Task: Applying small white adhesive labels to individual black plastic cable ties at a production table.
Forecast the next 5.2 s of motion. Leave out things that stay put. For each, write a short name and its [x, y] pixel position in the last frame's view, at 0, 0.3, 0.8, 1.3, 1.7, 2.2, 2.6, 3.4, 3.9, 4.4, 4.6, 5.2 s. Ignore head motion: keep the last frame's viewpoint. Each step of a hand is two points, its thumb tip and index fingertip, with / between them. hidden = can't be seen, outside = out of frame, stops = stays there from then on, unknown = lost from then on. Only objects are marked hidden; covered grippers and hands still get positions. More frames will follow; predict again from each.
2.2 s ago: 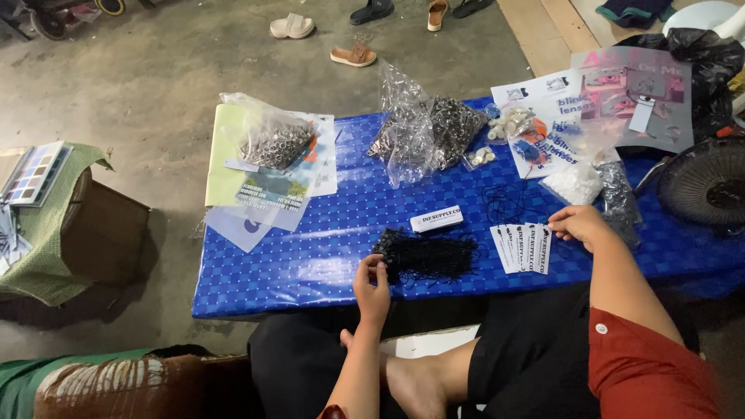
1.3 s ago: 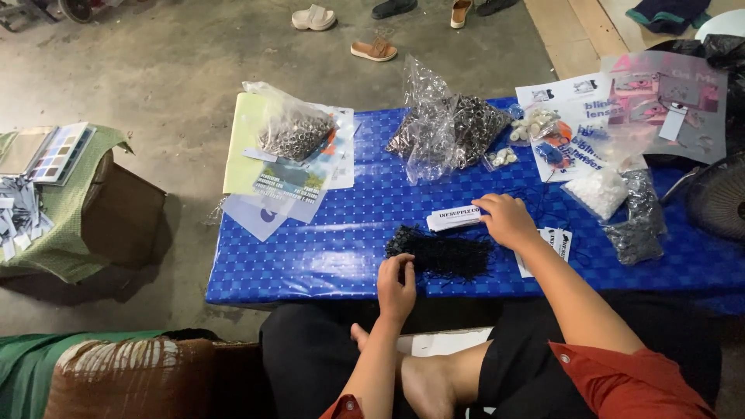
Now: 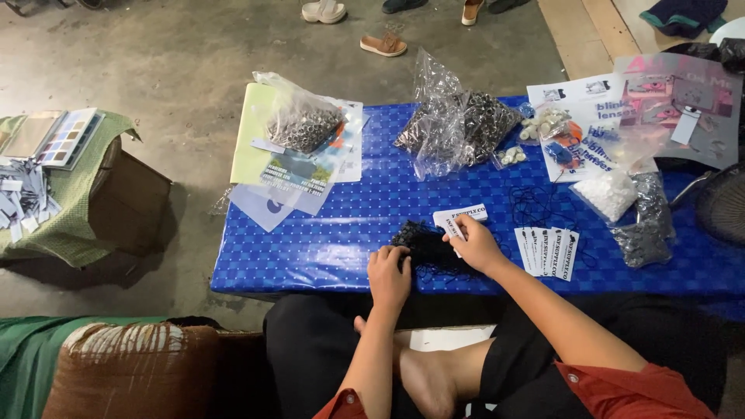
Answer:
white printed label tag: [453, 227] [448, 230] [439, 245] [438, 246] [439, 243] [452, 233] [486, 210] [444, 251] [446, 245] [437, 259] stops
thin black tie string: hidden hidden hidden [400, 256] [398, 249] [354, 251] [388, 249] [438, 255] [420, 255] stops
left hand: [408, 259]/[407, 253] [408, 257]/[406, 253] [409, 255]/[409, 253] [410, 253]/[410, 247] [401, 247]/[403, 242] [353, 245]/[344, 241] [385, 246]/[388, 241] [441, 263]/[443, 256] [421, 255]/[424, 255] stops
right hand: [450, 240]/[448, 231] [449, 241]/[447, 236] [429, 251]/[422, 241] [427, 251]/[424, 248] [427, 250]/[432, 256] [437, 236]/[437, 236] [466, 227]/[464, 221] [441, 258]/[441, 251] [445, 249]/[435, 232] [436, 265]/[422, 250] stops

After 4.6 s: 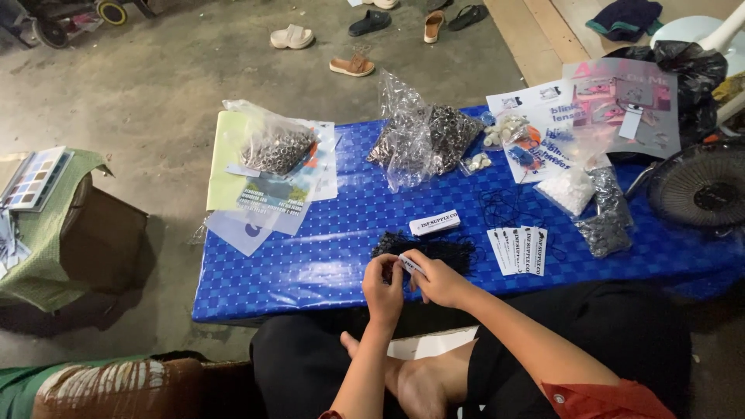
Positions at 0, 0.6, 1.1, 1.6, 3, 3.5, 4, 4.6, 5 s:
white printed label tag: [412, 265] [412, 264] [425, 274] [441, 292] [406, 294] [433, 324] [426, 301] [450, 284] [555, 200]
thin black tie string: [396, 262] [398, 261] [407, 269] [420, 284] [433, 243] [448, 260] [414, 270] [423, 261] [567, 171]
left hand: [397, 261]/[398, 260] [403, 261]/[399, 256] [413, 273]/[405, 271] [422, 291]/[418, 285] [412, 278]/[415, 268] [450, 312]/[451, 301] [417, 266]/[415, 271] [412, 263]/[418, 262] [413, 267]/[421, 265]
right hand: [414, 272]/[399, 258] [416, 271]/[401, 260] [420, 256]/[410, 269] [419, 285]/[417, 285] [459, 215]/[454, 216] [454, 220]/[447, 215] [416, 270]/[414, 264] [437, 262]/[430, 257] [568, 177]/[565, 171]

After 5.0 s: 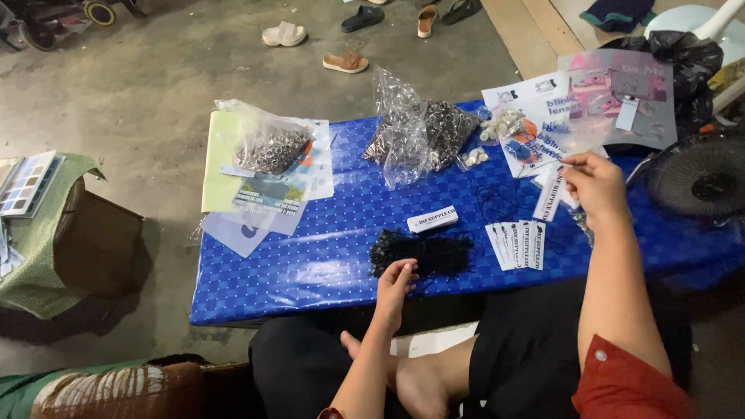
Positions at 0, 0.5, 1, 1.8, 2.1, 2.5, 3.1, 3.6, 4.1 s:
white printed label tag: [549, 194] [535, 240] stops
white printed label tag: [432, 218] [432, 218] [432, 218] [431, 220] [430, 216] [371, 268] [369, 273] [388, 267] [372, 266]
thin black tie string: [561, 164] [534, 208] [535, 211] hidden hidden hidden hidden hidden hidden
left hand: [409, 264]/[417, 262] [414, 269]/[418, 265] [415, 270]/[420, 266] [400, 264]/[407, 259] [401, 265]/[406, 260] [368, 263]/[368, 248] [357, 262]/[374, 253] [394, 272]/[393, 270] [385, 260]/[387, 258]
right hand: [562, 171]/[559, 164] [539, 222]/[536, 214] [541, 226]/[534, 217] [449, 222]/[445, 207] [445, 218]/[442, 206] [398, 263]/[397, 259] [406, 255]/[405, 254] [403, 256]/[407, 258] [400, 259]/[387, 246]

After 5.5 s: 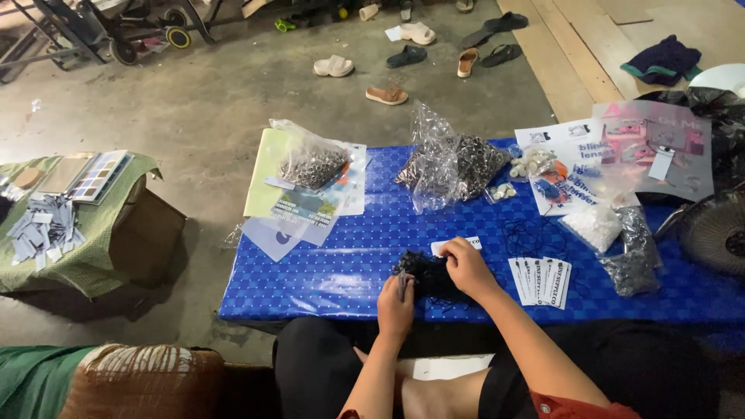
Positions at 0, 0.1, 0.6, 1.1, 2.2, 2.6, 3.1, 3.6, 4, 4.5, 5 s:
white printed label tag: [403, 285] [399, 285] [399, 286] [393, 280] [421, 281] [425, 287] [417, 286] [413, 284] [414, 284] [420, 285] [428, 286]
thin black tie string: [433, 260] [436, 260] [421, 263] [426, 267] [450, 276] [459, 280] [434, 281] [436, 279] [436, 281] [431, 272] [431, 275]
left hand: [411, 282]/[412, 281] [408, 282]/[409, 280] [409, 282]/[413, 280] [405, 274]/[409, 272] [438, 285]/[441, 285] [439, 293]/[441, 295] [433, 286]/[434, 282] [432, 284]/[434, 285] [432, 285]/[434, 288] [417, 283]/[424, 287] [432, 284]/[435, 273]
right hand: [452, 257]/[439, 256] [455, 255]/[443, 252] [433, 280]/[414, 259] [442, 265]/[440, 275] [465, 276]/[462, 288] [482, 274]/[478, 287] [436, 288]/[424, 284] [441, 277]/[440, 284] [439, 282]/[439, 286] [432, 272]/[436, 279] [436, 278]/[442, 286]

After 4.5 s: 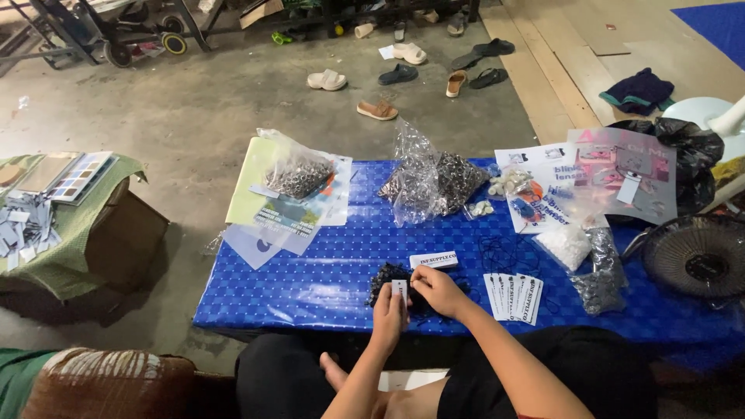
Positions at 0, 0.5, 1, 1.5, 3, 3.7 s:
white printed label tag: [399, 294] [407, 296] [409, 297] [410, 293] [392, 291] [438, 335]
thin black tie string: [411, 282] [411, 285] [412, 283] [414, 284] [428, 267] [451, 276]
left hand: [397, 292]/[403, 297] [410, 294]/[414, 282] [413, 299]/[415, 282] [410, 301]/[413, 279] [398, 290]/[400, 286] [439, 313]/[439, 309]
right hand: [412, 282]/[415, 289] [415, 288]/[421, 296] [418, 287]/[425, 297] [413, 287]/[419, 291] [468, 235]/[467, 238] [467, 242]/[463, 240]

